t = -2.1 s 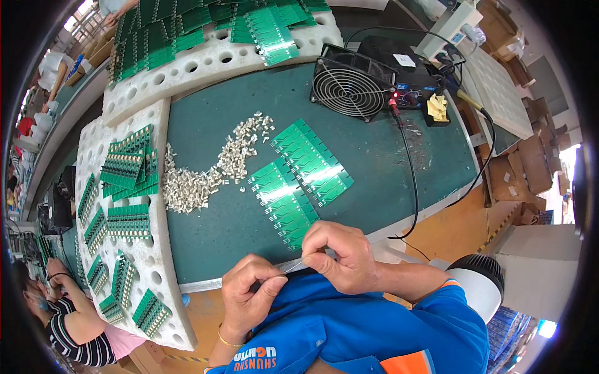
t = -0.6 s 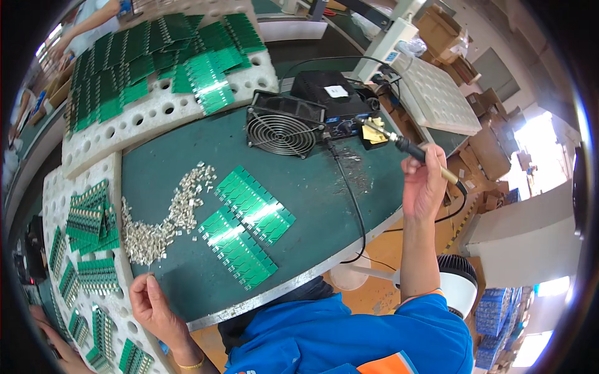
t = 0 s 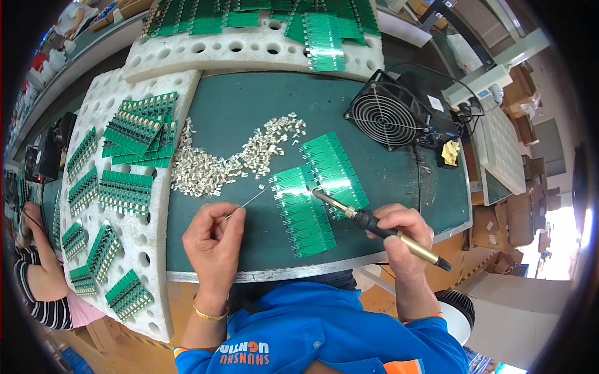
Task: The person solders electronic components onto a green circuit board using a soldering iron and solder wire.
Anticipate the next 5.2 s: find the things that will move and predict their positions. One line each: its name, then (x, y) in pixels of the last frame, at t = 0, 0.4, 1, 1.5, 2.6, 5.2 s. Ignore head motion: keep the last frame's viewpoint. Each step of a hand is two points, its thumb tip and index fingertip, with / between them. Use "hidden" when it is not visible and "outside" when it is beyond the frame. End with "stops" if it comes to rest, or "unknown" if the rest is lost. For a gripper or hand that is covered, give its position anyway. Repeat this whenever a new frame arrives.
soldering iron with black and gold handle: (376, 225) (348, 219) (338, 208) (337, 206) (333, 210) (330, 222)
thin silver solder wire: (245, 204) (253, 195) (258, 194) (259, 192) (260, 193) (260, 197)
left hand: (238, 211)/(233, 210) (248, 203)/(245, 197) (250, 202)/(248, 197) (250, 202)/(249, 197) (253, 201)/(252, 196) (255, 204)/(254, 200)
right hand: (379, 242)/(379, 219) (332, 221)/(335, 206) (320, 210)/(325, 199) (318, 211)/(323, 199) (317, 214)/(322, 200) (311, 235)/(319, 213)

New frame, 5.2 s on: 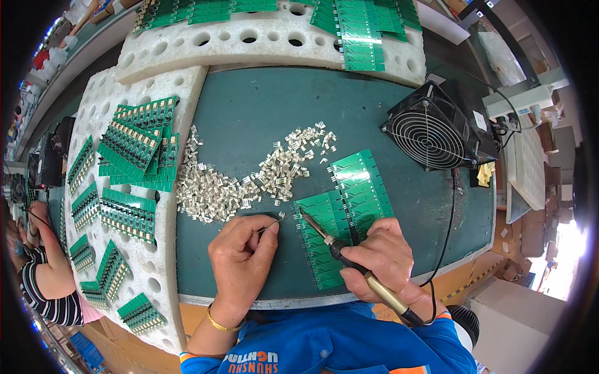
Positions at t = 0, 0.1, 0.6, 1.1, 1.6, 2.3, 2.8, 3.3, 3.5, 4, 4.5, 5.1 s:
thin silver solder wire: (279, 221) (279, 221) (281, 223) (281, 223) (282, 224) (283, 224) (284, 225) (285, 225) (284, 226) (285, 226) (286, 231) (287, 230)
left hand: (273, 228)/(271, 224) (272, 229)/(270, 225) (273, 231)/(271, 227) (274, 230)/(272, 228) (275, 232)/(276, 227) (276, 232)/(276, 228) (277, 233)/(277, 228) (278, 233)/(277, 229) (278, 233)/(277, 229) (279, 233)/(279, 229) (281, 236)/(277, 234) (280, 237)/(277, 236)
right hand: (334, 270)/(345, 250) (336, 269)/(347, 251) (345, 262)/(352, 251) (345, 257)/(350, 250) (345, 257)/(350, 250) (345, 259)/(349, 252) (340, 268)/(347, 257) (339, 273)/(346, 259) (340, 276)/(347, 259) (341, 272)/(347, 261) (350, 268)/(353, 262) (350, 262)/(352, 260)

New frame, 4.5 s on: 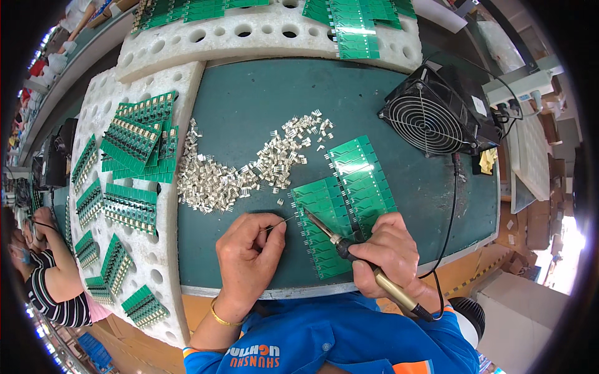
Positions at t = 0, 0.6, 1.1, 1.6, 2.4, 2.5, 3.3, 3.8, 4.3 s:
right hand: (350, 256)/(353, 250) (350, 250)/(352, 247) (350, 251)/(353, 248) (350, 252)/(352, 249) (343, 267)/(350, 253) stops

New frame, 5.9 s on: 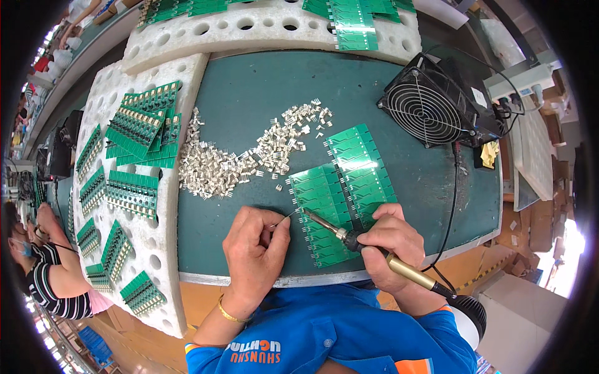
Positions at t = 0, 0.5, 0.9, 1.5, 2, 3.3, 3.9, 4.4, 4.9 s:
soldering iron with black and gold handle: (373, 250) (368, 250) (367, 250) (364, 251) (362, 256) (361, 267) (367, 267) (368, 264) (365, 262)
right hand: (353, 250)/(360, 239) (350, 242)/(356, 239) (350, 242)/(356, 238) (350, 241)/(353, 240) (347, 248)/(350, 245) (340, 267)/(348, 253) (349, 269)/(356, 253) (354, 262)/(358, 253) (353, 256)/(355, 251)

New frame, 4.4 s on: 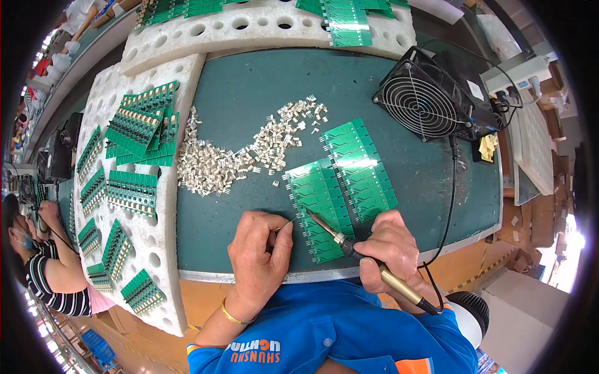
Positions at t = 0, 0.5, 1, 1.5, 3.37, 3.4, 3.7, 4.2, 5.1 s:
soldering iron with black and gold handle: (367, 259) (364, 257) (364, 257) (365, 256) (365, 265) (364, 265) (364, 265) (366, 267) (370, 240)
thin silver solder wire: (293, 220) (293, 219) (294, 219) (295, 219) (300, 221) (300, 221) (300, 222) (301, 221) (296, 238)
left hand: (287, 225)/(283, 227) (288, 225)/(284, 226) (288, 226)/(285, 227) (289, 225)/(286, 227) (293, 225)/(292, 226) (293, 225)/(292, 226) (294, 225)/(293, 225) (293, 225)/(291, 226) (286, 243)/(284, 243)
right hand: (353, 257)/(357, 247) (352, 251)/(354, 246) (352, 247)/(355, 246) (354, 247)/(354, 245) (351, 259)/(354, 253) (351, 259)/(354, 253) (350, 261)/(354, 254) (352, 262)/(357, 254) (354, 284)/(355, 250)

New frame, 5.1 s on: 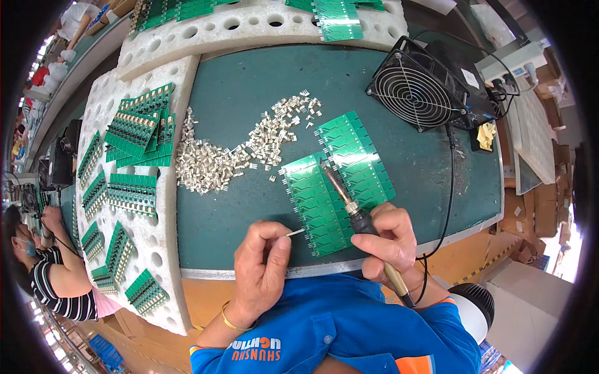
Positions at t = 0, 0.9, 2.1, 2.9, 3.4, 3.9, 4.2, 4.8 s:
soldering iron with black and gold handle: (367, 232) (364, 244) (375, 256) (368, 256) (368, 255) (368, 257) (367, 259) (363, 265)
thin silver solder wire: (293, 233) (331, 268) (287, 236) (288, 237) (290, 236) (292, 234) stops
left hand: (283, 238)/(282, 238) (326, 274)/(319, 272) (282, 243)/(280, 248) (286, 243)/(282, 247) (287, 242)/(283, 246) (288, 241)/(286, 244) stops
right hand: (353, 277)/(352, 242) (337, 264)/(351, 251) (353, 258)/(361, 242) (348, 251)/(355, 244) (348, 247)/(355, 244) (348, 249)/(354, 246) (348, 251)/(354, 248) (343, 258)/(351, 252)

